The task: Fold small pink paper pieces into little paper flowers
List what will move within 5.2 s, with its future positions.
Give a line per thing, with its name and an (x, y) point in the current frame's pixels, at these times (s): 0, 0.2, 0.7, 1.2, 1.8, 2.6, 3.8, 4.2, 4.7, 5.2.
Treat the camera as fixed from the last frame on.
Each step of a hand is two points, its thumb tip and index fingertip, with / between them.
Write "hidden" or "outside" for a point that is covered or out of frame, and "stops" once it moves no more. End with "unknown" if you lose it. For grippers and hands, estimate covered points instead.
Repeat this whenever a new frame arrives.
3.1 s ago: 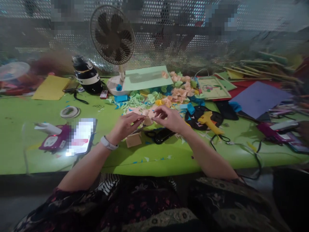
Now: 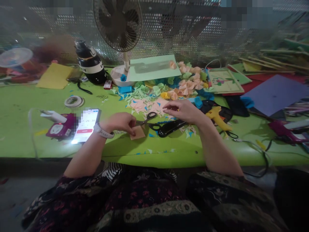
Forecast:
small pink paper square: (138, 132) (139, 129) (123, 94) (101, 80) (127, 92) (131, 109) (134, 117) (135, 115) (137, 113) (138, 111)
light green paper flower piece: hidden hidden hidden hidden hidden hidden (160, 108) (154, 112) (159, 103) hidden
left hand: (134, 134)/(131, 130) (135, 131)/(133, 127) (124, 95)/(121, 93) (99, 82)/(101, 81) (127, 90)/(124, 93) (134, 105)/(127, 109) (145, 109)/(139, 102) (152, 118)/(156, 107) (146, 103)/(149, 103) (134, 106)/(132, 101)
right hand: (164, 111)/(163, 111) (165, 110)/(164, 110) (174, 101)/(173, 102) (171, 103)/(171, 105) (179, 97)/(176, 99) (177, 102)/(174, 101) (165, 104)/(160, 105) (158, 108)/(157, 109) (163, 106)/(166, 107) (171, 95)/(171, 95)

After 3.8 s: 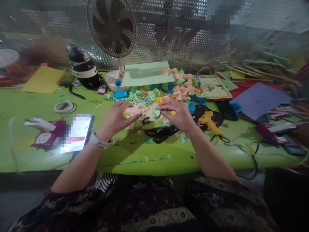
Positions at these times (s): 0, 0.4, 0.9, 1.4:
small pink paper square: (129, 124) (131, 121) (132, 118) (133, 116)
light green paper flower piece: (155, 114) (150, 118) (154, 109) hidden
left hand: (140, 115)/(135, 108) (148, 125)/(152, 113) (142, 109)/(144, 109) (130, 111)/(128, 106)
right hand: (161, 110)/(156, 111) (154, 115)/(152, 116) (159, 112)/(161, 113) (167, 101)/(166, 100)

